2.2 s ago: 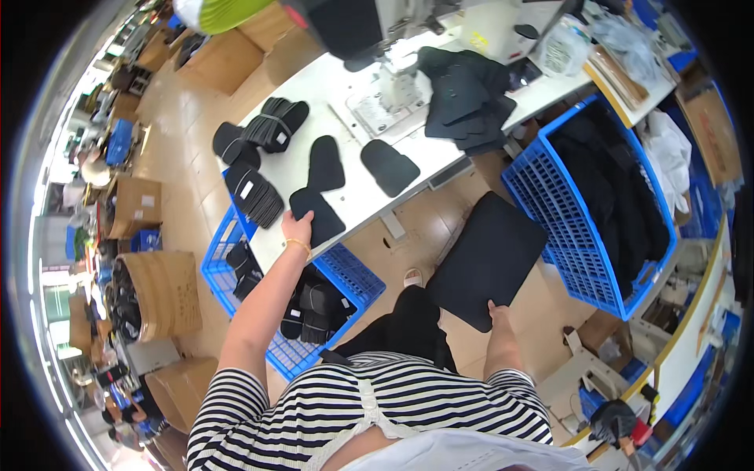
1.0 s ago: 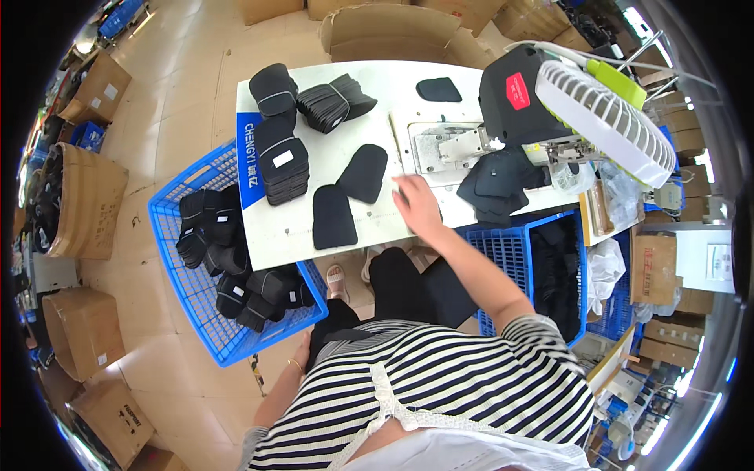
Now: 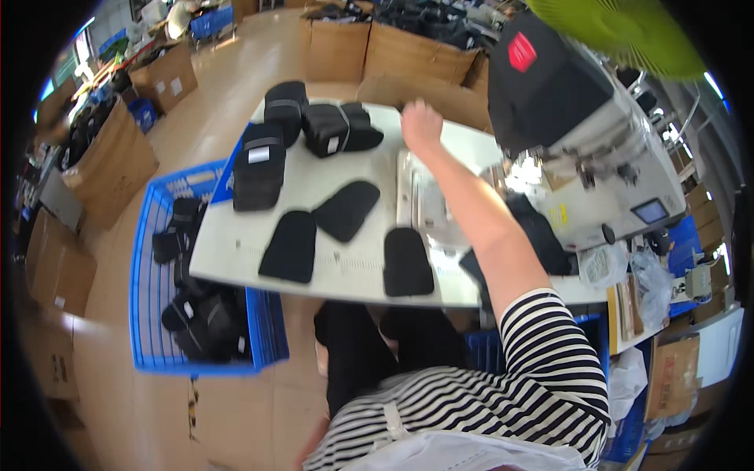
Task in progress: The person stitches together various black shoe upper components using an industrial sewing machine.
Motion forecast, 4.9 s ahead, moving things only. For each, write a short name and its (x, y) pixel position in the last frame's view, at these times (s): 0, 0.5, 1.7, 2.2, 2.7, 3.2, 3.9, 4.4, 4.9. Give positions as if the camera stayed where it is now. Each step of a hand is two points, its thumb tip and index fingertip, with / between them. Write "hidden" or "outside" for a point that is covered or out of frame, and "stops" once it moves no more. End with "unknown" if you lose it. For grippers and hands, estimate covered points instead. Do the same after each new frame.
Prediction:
stitched black mesh shoe tongue: (459, 207) (439, 352) (512, 281) (502, 272) (506, 294) (492, 286) (484, 280) (479, 287) (455, 287)
left hand: (318, 355)/(313, 357) (318, 350)/(339, 332) (475, 299)/(470, 279) (458, 278)/(461, 273) (459, 273)/(461, 238) (454, 270)/(445, 234) (453, 271)/(446, 236) (452, 264)/(454, 247) (434, 247)/(438, 241)
right hand: (407, 113)/(409, 113) (452, 281)/(439, 290) (518, 285)/(512, 282) (511, 274)/(503, 272) (515, 287)/(515, 279) (499, 289)/(504, 282) (493, 288)/(497, 281) (489, 288)/(494, 276) (454, 326)/(461, 294)

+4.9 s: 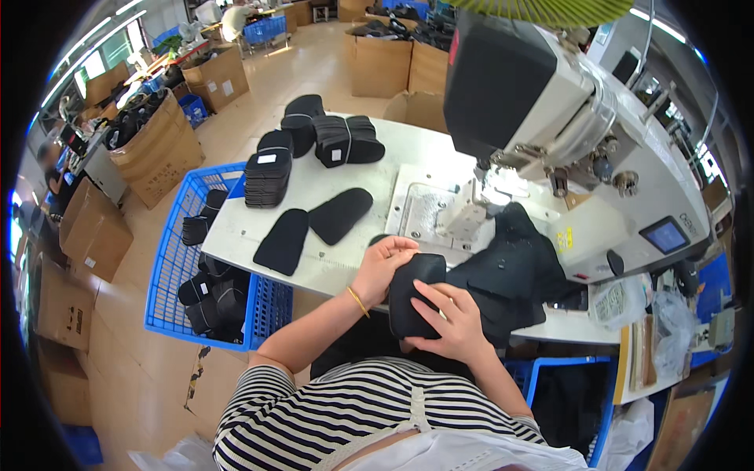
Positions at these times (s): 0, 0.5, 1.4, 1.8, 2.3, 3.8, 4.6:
stitched black mesh shoe tongue: (412, 292) (432, 281) (425, 281) (416, 291) (422, 323) (434, 313) (435, 298)
left hand: (410, 253)/(416, 248) (425, 300)/(434, 256) (430, 267)/(416, 246) (409, 266)/(392, 240) (409, 336)/(423, 327) (427, 293)/(436, 297) (422, 272)/(430, 278)
right hand: (414, 334)/(419, 301) (450, 279)/(442, 277) (424, 267)/(443, 247) (419, 284)/(427, 269) (431, 318)/(432, 328) (437, 306)/(440, 322) (449, 300)/(438, 325)

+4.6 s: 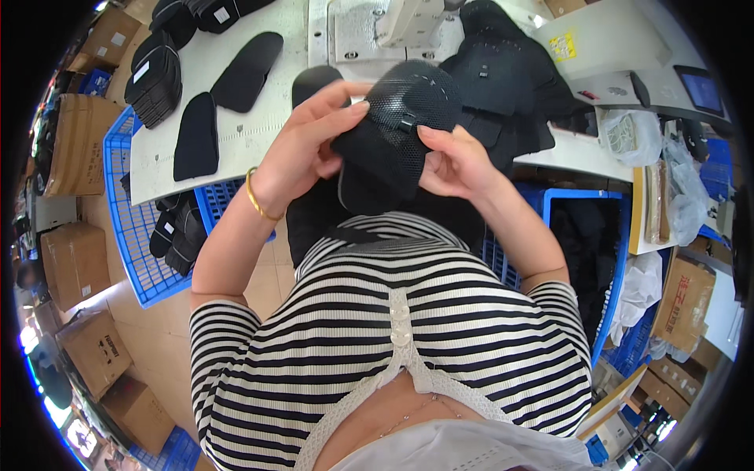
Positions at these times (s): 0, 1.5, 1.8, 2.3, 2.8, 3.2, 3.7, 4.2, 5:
stitched black mesh shoe tongue: (395, 135) (378, 133) (379, 125) (366, 118) (372, 118) (368, 118) (372, 119) (376, 112) (333, 128)
left hand: (364, 102)/(379, 108) (356, 94)/(353, 80) (361, 85)/(366, 74) (305, 63)/(335, 62) (359, 106)/(355, 79) (312, 78)/(341, 78) (282, 76)/(335, 73) (343, 104)/(342, 81) (288, 94)/(294, 77)
right hand: (417, 133)/(410, 173) (425, 103)/(420, 93) (426, 94)/(420, 86) (393, 119)/(398, 99) (392, 118)/(400, 110) (398, 121)/(398, 103) (400, 111)/(398, 104) (403, 117)/(407, 95) (360, 149)/(333, 103)

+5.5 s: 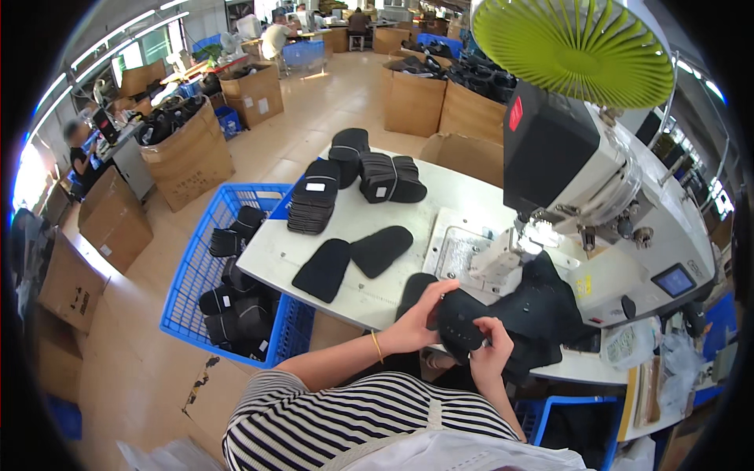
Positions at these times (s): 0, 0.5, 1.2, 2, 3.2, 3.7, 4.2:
stitched black mesh shoe tongue: (461, 323) (458, 327) (464, 368) (488, 362) (519, 207) stops
layered black shoe tongue panels: (323, 271) (323, 271) (323, 271) (323, 271) (323, 271) (312, 253) (301, 269)
small dark foam padding piece: (415, 294) (415, 294) (415, 294) (415, 294) (415, 294) (417, 312) (345, 225)
left hand: (448, 338)/(457, 281) (446, 319)/(446, 297) (450, 362)/(440, 360) (470, 356)/(479, 351) (320, 264)/(297, 259) (312, 238)/(333, 240) (306, 252)/(325, 252)
right hand: (472, 332)/(477, 323) (465, 331)/(477, 318) (473, 351)/(464, 335) (478, 387)/(470, 371) (565, 236)/(563, 235) (421, 340)/(416, 323) (354, 248)/(350, 230)

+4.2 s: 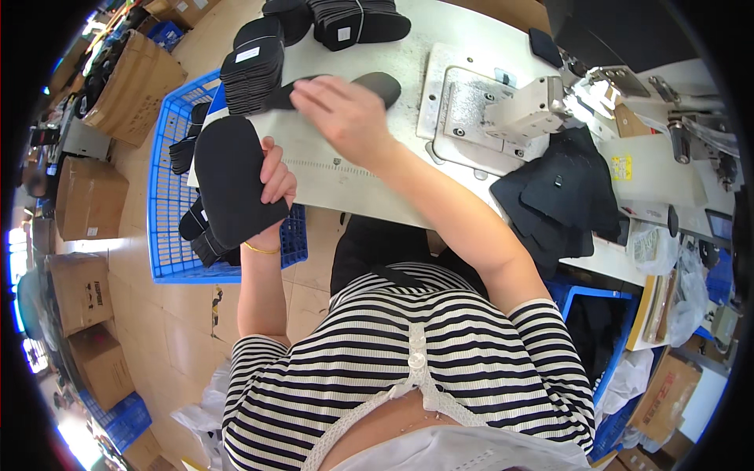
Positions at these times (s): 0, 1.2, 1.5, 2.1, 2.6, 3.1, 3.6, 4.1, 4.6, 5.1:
layered black shoe tongue panels: (239, 183) (493, 165) (476, 179) (471, 156) (479, 161) (473, 158) (473, 159) (472, 156) (472, 160) (475, 165)
small dark foam padding piece: (295, 93) (324, 150) (303, 134) stops
black fabric shoe tongue panel: (375, 89) (398, 134) stops
left hand: (248, 150)/(271, 142) (377, 175)/(389, 145) (377, 162)/(391, 128) (453, 154)/(456, 151) (455, 146)/(461, 159) (441, 143)/(449, 136) (452, 129)/(455, 124) (475, 133)/(463, 134) (473, 131)/(464, 136) (465, 136)/(467, 138)
right hand: (312, 122)/(298, 100) (517, 169)/(526, 157) (492, 182)/(498, 166) (493, 193)/(494, 181) (511, 193)/(503, 186) (502, 213)/(497, 199) (516, 207)/(494, 198) unknown

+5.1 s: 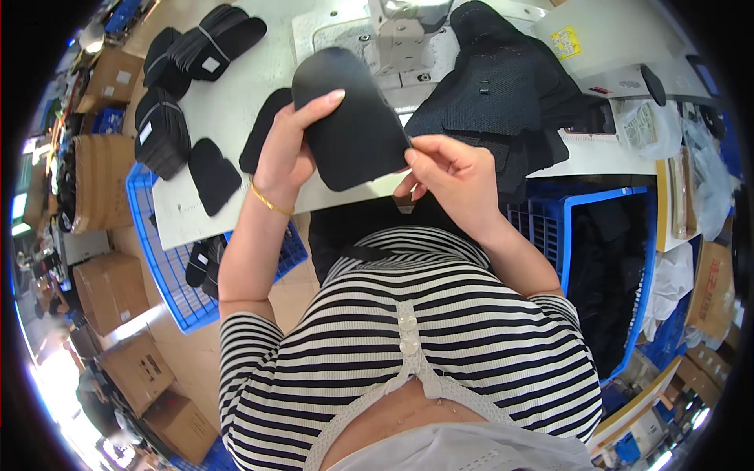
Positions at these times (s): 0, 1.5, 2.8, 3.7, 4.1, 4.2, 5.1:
layered black shoe tongue panels: (349, 120) (345, 19) outside outside outside outside (344, 1)
left hand: (333, 95)/(344, 93) outside (368, 49)/(387, 28) (344, 49)/(373, 13) (358, 37)/(381, 4) (356, 35)/(379, 2) (319, 13)/outside
right hand: (411, 156)/(399, 150) (415, 28)/(400, 43) (390, 61)/(364, 36) (366, 61)/(349, 20) (368, 47)/(357, 2) (362, 45)/outside (372, 37)/(357, 15)

